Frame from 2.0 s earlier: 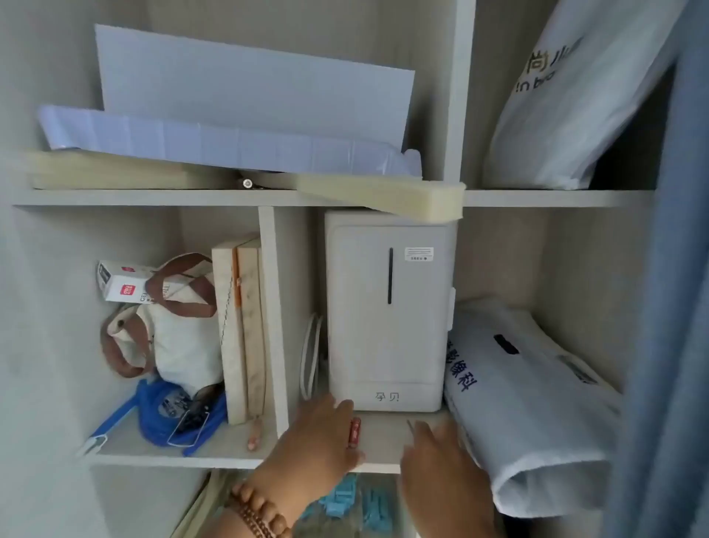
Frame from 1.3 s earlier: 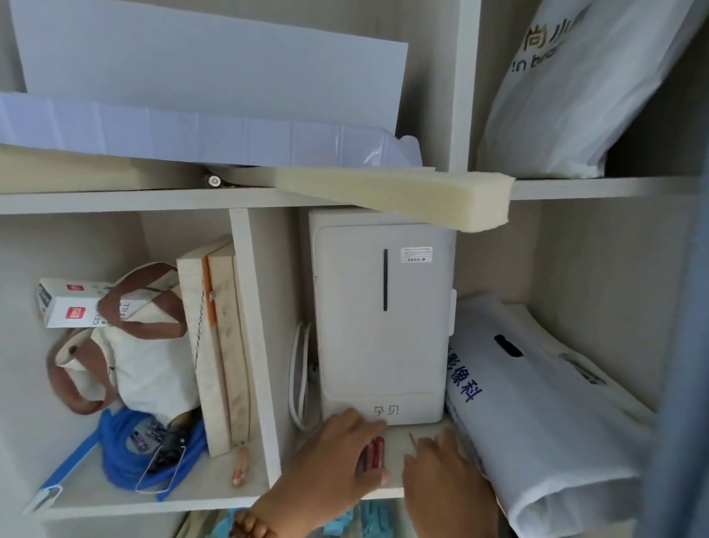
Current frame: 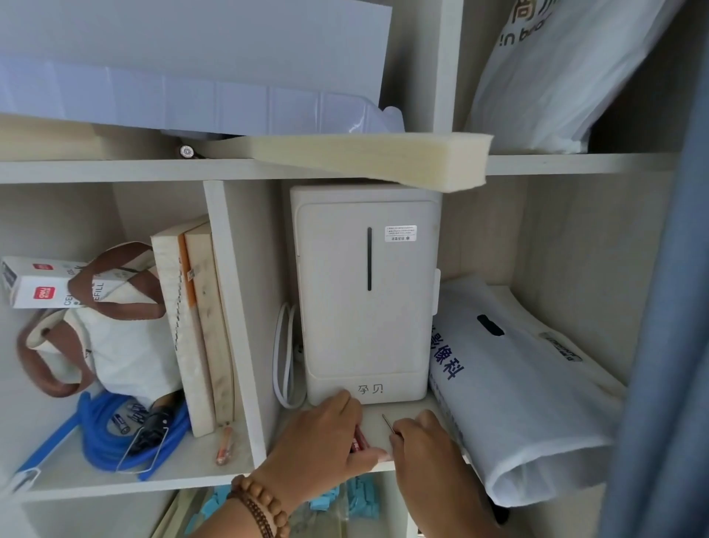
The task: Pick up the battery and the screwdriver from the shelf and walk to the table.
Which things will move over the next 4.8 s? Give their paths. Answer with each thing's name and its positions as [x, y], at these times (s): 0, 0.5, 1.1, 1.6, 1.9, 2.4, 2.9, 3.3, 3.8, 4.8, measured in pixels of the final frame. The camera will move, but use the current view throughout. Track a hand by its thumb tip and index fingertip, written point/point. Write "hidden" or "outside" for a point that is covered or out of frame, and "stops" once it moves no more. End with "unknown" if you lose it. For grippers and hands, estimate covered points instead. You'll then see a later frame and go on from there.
bunch of three red and blue batteries: [358, 440] [345, 450] outside hidden hidden hidden hidden hidden outside outside
small black screwdriver: [391, 427] [389, 429] [172, 518] hidden hidden hidden hidden hidden outside outside
left hand: [391, 453]/[361, 423] [378, 458]/[349, 430] outside unknown
right hand: [393, 422]/[393, 433] [394, 428]/[390, 429] [170, 531]/[168, 535] unknown

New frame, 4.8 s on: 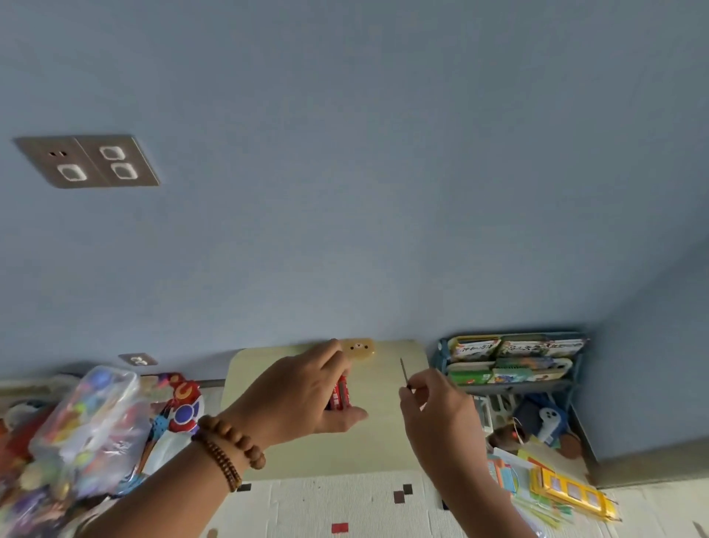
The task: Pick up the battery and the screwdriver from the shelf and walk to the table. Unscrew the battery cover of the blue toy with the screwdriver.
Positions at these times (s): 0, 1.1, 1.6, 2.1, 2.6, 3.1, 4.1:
bunch of three red and blue batteries: [338, 393] [327, 427] [325, 434] [322, 429] [322, 428] [322, 430] [318, 433]
small black screwdriver: [408, 384] [366, 425] [365, 418] [365, 421] stops
left hand: [368, 409]/[339, 377] [338, 442]/[326, 426] [333, 437]/[322, 422] [334, 446]/[325, 424] [334, 448]/[326, 426] [334, 450]/[326, 425] [331, 371]/[329, 357]
right hand: [404, 386]/[407, 388] [364, 429]/[363, 420] [362, 423]/[360, 416] [363, 426]/[361, 419] [362, 428]/[361, 431] stops

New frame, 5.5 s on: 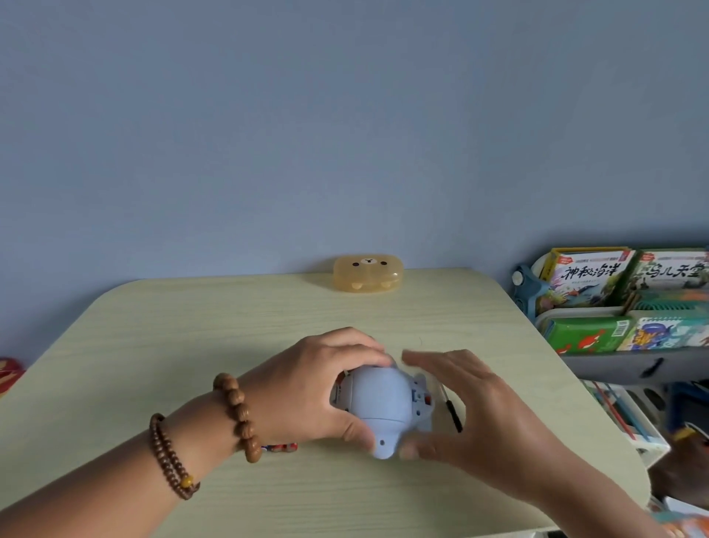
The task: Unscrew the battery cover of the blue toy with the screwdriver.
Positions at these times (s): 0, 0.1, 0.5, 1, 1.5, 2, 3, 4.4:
small black screwdriver: [449, 404] [449, 404] [466, 381] [459, 373] [435, 374] [428, 379] [436, 366] [441, 372]
left hand: [385, 449]/[398, 358] [382, 445]/[394, 358] [379, 444]/[386, 361] [386, 450]/[398, 368] [386, 449]/[400, 364] [385, 452]/[400, 364] [385, 452]/[397, 370] [389, 459]/[405, 375]
right hand: [400, 460]/[399, 349] [420, 455]/[430, 340] [475, 401]/[478, 401] [468, 371]/[462, 375] [436, 368]/[436, 377] [414, 366]/[432, 357] [423, 367]/[435, 359] [421, 378]/[430, 363]

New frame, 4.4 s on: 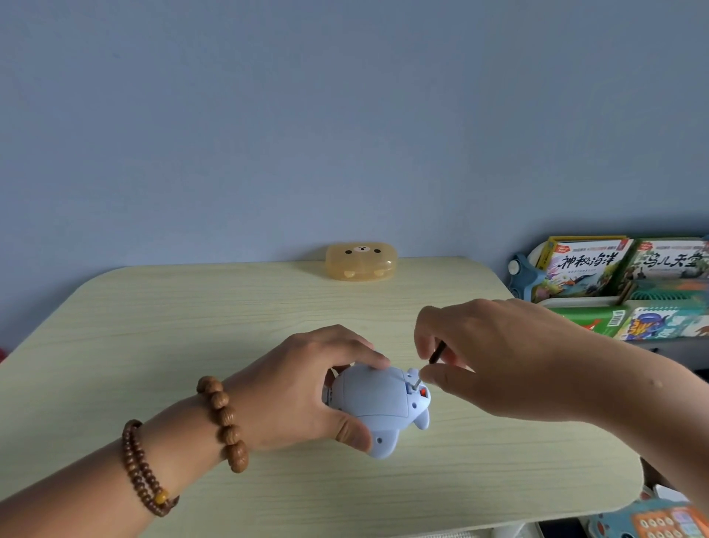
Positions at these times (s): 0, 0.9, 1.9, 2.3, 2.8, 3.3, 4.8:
small black screwdriver: [432, 361] [440, 368] [456, 348] [461, 342] stops
blue toy airplane: [377, 404] [377, 406] [376, 403] [375, 403] [382, 404] [396, 392] [414, 387]
left hand: [378, 449]/[395, 363] [379, 452]/[397, 365] [375, 450]/[392, 364] [379, 450]/[393, 365] [413, 433]/[396, 365] [439, 390]/[391, 362] [420, 377]/[397, 352]
right hand: [412, 366]/[421, 352] [406, 374]/[439, 372] [454, 325]/[458, 330] [401, 429]/[390, 351] [398, 452]/[389, 377] [387, 441]/[389, 391] [390, 442]/[389, 389]

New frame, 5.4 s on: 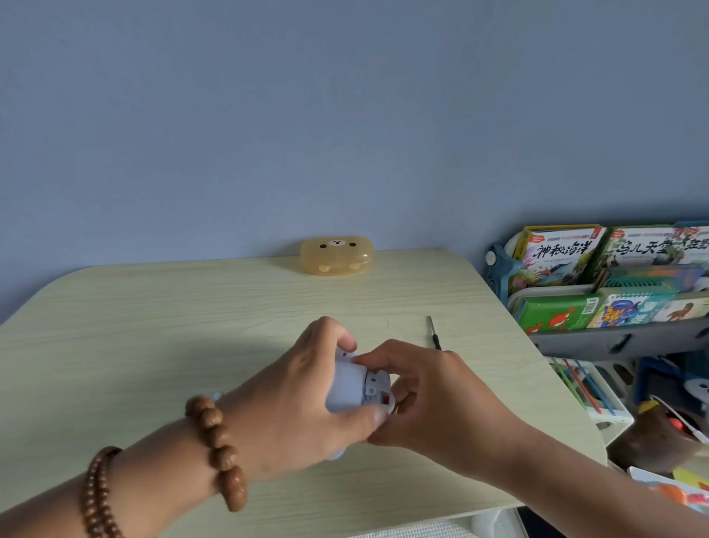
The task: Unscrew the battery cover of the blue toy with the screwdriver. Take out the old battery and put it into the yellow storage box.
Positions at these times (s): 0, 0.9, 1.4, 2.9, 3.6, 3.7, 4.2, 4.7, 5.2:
blue toy airplane: [358, 393] [342, 400] [341, 398] [339, 395] [329, 396] stops
blue battery cover: [348, 387] [264, 321] [150, 333] [127, 391] [130, 375] stops
yellow bear storage box: [336, 255] [336, 255] [336, 255] [336, 255] [336, 255] [340, 253] [337, 280] [318, 303] [315, 311]
orange battery: hidden [343, 381] [340, 379] [337, 377] [328, 377] stops
left hand: [388, 409]/[360, 346] [308, 323]/[265, 302] [162, 326]/[135, 341] [151, 437]/[169, 344] [337, 266]/[331, 223] [344, 267]/[336, 225] [333, 294]/[343, 263] [310, 339]/[314, 256] [302, 347]/[309, 259]
right hand: [364, 432]/[354, 375] [357, 435]/[357, 371] [351, 438]/[351, 370] [349, 434]/[350, 369] [336, 424]/[331, 358] [336, 407]/[328, 352] [370, 282]/[372, 250] [314, 328]/[312, 272] [312, 327]/[302, 282]

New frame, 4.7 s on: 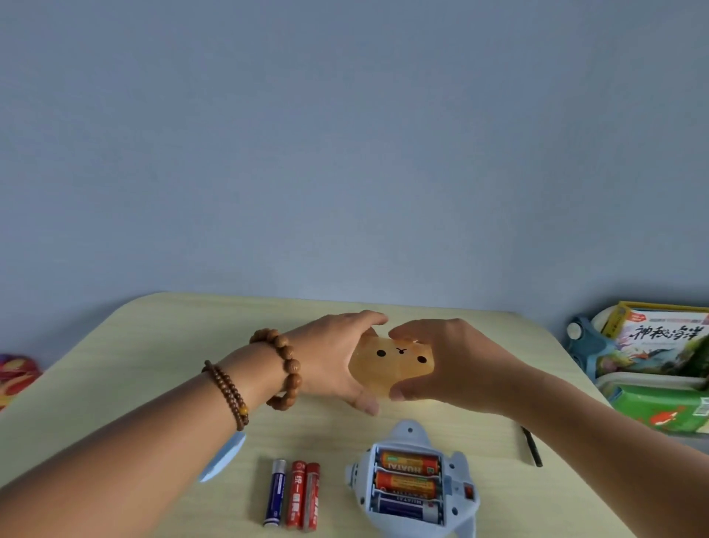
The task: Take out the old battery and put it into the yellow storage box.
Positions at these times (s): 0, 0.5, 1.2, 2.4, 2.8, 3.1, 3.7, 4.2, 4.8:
blue toy airplane: [409, 486] [409, 486] [409, 486] [409, 486] [415, 485] [420, 490] [426, 498] [419, 488] [408, 477]
yellow bear storage box: [395, 367] [391, 376] [393, 373] [391, 380] [406, 382] stops
orange battery: [409, 463] [409, 463] [409, 463] [409, 463] [404, 457] hidden hidden hidden [365, 336]
left hand: [383, 408]/[389, 311] [371, 415]/[383, 313] [374, 422]/[371, 283] [371, 437]/[362, 394] [432, 462]/[419, 440] [445, 458]/[423, 430] [451, 450]/[436, 433] [444, 422]/[438, 432] [379, 363]/[378, 327]
right hand: [389, 396]/[387, 329] [388, 396]/[376, 339] [396, 309]/[400, 327] [413, 350]/[410, 311] outside/[413, 459] outside/[407, 450] outside/[413, 464] outside/[422, 473] outside/[416, 461]

